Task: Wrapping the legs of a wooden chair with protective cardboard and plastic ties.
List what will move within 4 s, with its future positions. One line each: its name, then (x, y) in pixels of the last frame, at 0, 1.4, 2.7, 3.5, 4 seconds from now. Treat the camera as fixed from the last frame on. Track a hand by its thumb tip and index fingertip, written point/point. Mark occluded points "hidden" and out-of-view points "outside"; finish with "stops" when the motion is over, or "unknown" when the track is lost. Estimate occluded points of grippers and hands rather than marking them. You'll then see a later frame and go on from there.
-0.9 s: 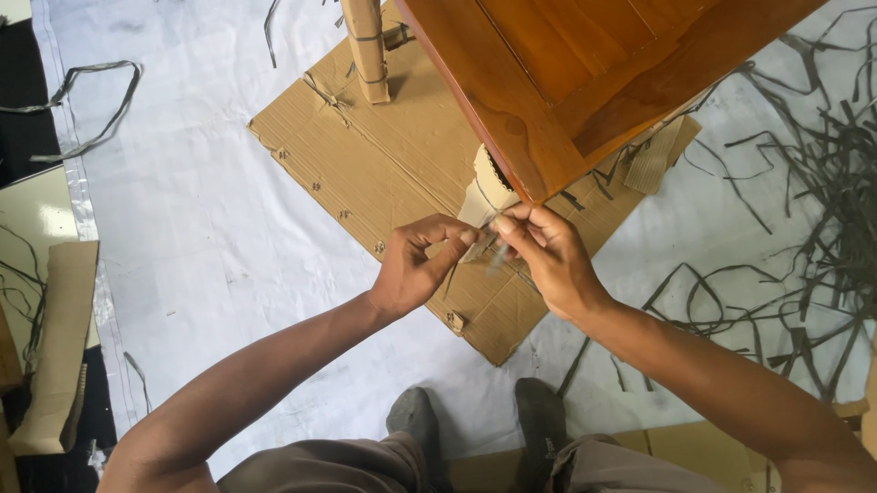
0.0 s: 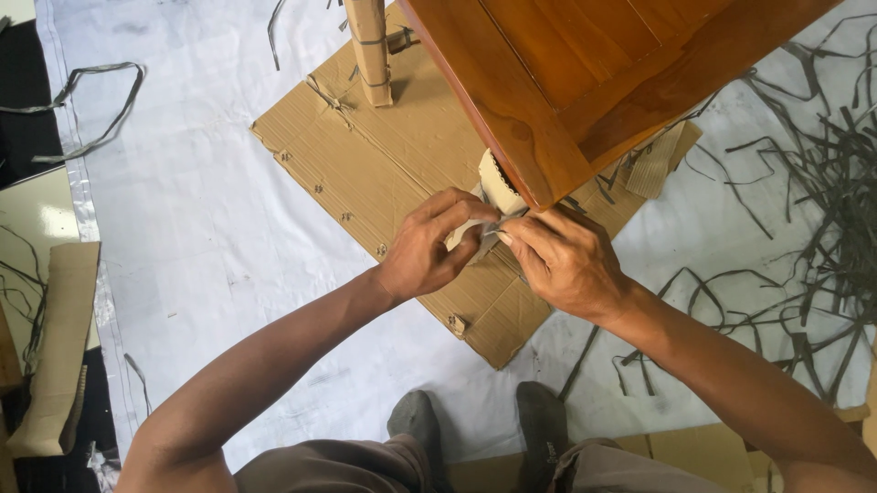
left hand: (477, 229)/(495, 215) (476, 222)/(472, 222) (492, 247)/(490, 244) (490, 223)/(497, 220) (487, 217)/(493, 219)

